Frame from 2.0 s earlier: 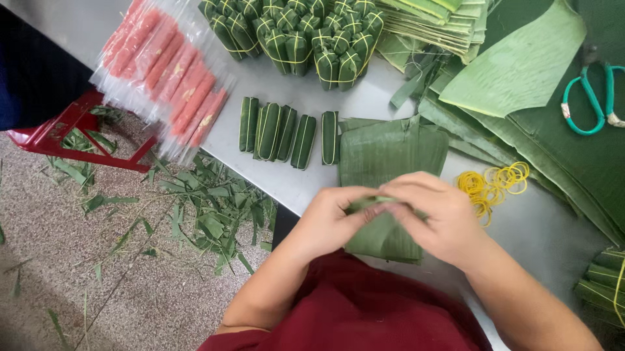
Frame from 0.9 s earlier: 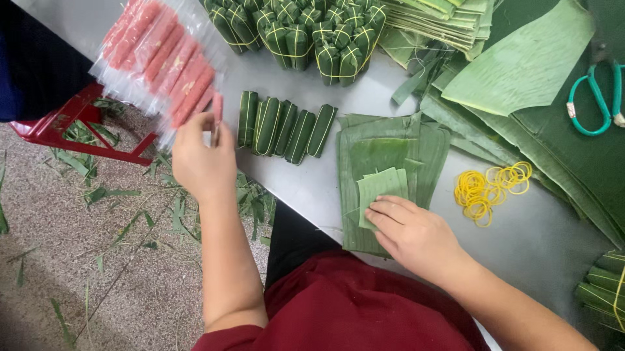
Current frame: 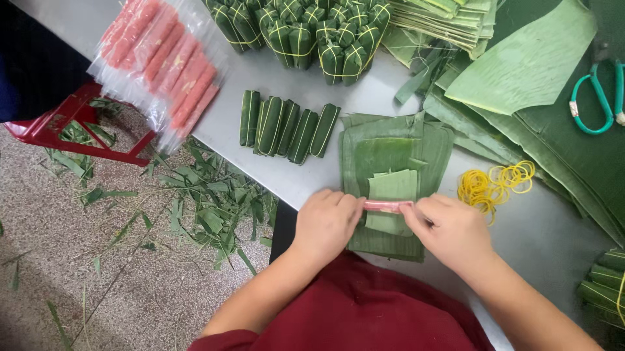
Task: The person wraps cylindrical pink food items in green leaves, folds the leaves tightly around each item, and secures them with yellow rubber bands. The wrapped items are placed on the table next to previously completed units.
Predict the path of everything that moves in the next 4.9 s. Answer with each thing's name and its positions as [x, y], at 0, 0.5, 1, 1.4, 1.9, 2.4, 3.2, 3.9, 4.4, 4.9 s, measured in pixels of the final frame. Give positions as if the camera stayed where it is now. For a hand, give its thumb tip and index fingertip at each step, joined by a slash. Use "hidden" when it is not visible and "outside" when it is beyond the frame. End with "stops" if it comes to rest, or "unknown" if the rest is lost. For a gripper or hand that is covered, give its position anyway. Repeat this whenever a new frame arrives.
pink sausage in plastic sleeve: [384, 206] [386, 204] [371, 193] [361, 184] [358, 191] [356, 198] [355, 197] hidden hidden hidden
small light green leaf piece: [392, 200] [392, 191] [396, 187] [380, 185] [374, 202] [374, 200] [375, 201] [375, 200] [388, 193] hidden
dark green banana leaf wrapper: [383, 166] [383, 166] [383, 166] [386, 204] [378, 208] [380, 209] [379, 213] [381, 213] [386, 196] [387, 191]
left hand: [361, 202]/[349, 211] [379, 223]/[380, 203] [386, 205]/[382, 192] [364, 250]/[370, 240] [356, 239]/[366, 224] [351, 238]/[361, 223] [360, 224]/[358, 213] [357, 226]/[358, 207] [373, 203]/[377, 195] [378, 207]/[375, 191]
right hand: [405, 211]/[419, 218] [399, 222]/[397, 204] [399, 206]/[401, 189] [401, 202]/[395, 185] [403, 256]/[387, 198] [405, 257]/[385, 195] [402, 250]/[386, 195] [401, 249]/[387, 194] [401, 211]/[396, 188] [394, 209]/[392, 188]

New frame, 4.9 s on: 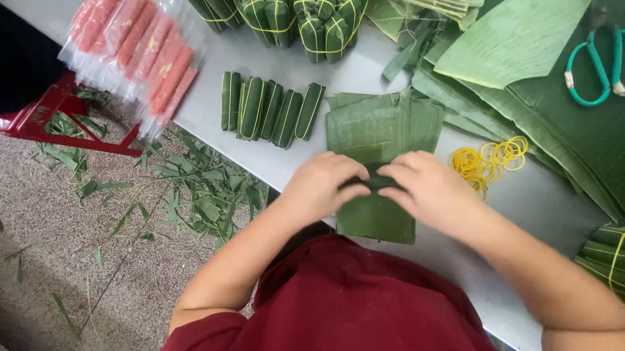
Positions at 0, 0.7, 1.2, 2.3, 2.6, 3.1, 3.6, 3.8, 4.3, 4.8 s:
dark green banana leaf wrapper: [376, 175] [369, 140] [371, 152] [394, 198] [384, 194] [388, 217] [396, 209] [396, 201] [393, 209] [372, 203]
left hand: [368, 193]/[364, 177] [360, 155]/[358, 134] [373, 165]/[364, 129] [380, 242]/[378, 150] [387, 230]/[380, 162] [381, 218]/[410, 189] [388, 238]/[387, 163] [379, 217]/[400, 176] [395, 238]/[391, 174] [384, 243]/[361, 160]
right hand: [385, 194]/[382, 172] [382, 154]/[379, 135] [389, 160]/[384, 133] [400, 230]/[395, 180] [391, 218]/[382, 181] [385, 226]/[382, 209] [408, 182]/[398, 164] [409, 190]/[397, 183] [399, 186]/[395, 176] [491, 147]/[492, 145]

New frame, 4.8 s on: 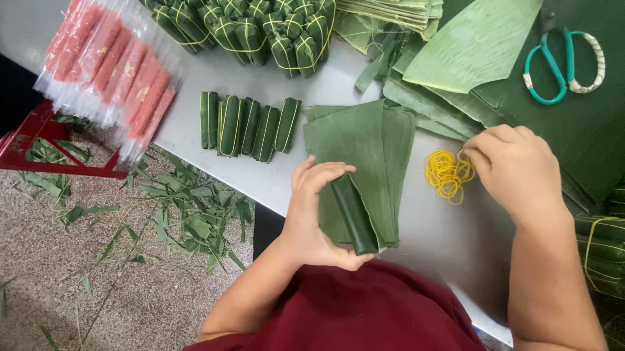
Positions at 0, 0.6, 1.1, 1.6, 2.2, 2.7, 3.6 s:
dark green banana leaf wrapper: [354, 214] [360, 225] [336, 196] [326, 212] [363, 187] [337, 193] hidden
yellow rubber band: [463, 156] [367, 176] [333, 198] [354, 166] [363, 195] [337, 193] hidden
large pale green leaf piece: [474, 45] [474, 45] [474, 45] [474, 45] [474, 45] [474, 45] [309, 135]
left hand: [370, 251]/[340, 173] [357, 265]/[339, 176] [335, 241]/[345, 156] [331, 217]/[290, 205] [383, 226]/[357, 132] [341, 234]/[336, 148] [315, 139]/[319, 121]
right hand: [466, 150]/[467, 148] [363, 199]/[357, 201] [343, 243]/[350, 237] [373, 183]/[342, 158] [373, 214]/[349, 174] [404, 141]/[399, 132] [385, 153]/[389, 123]

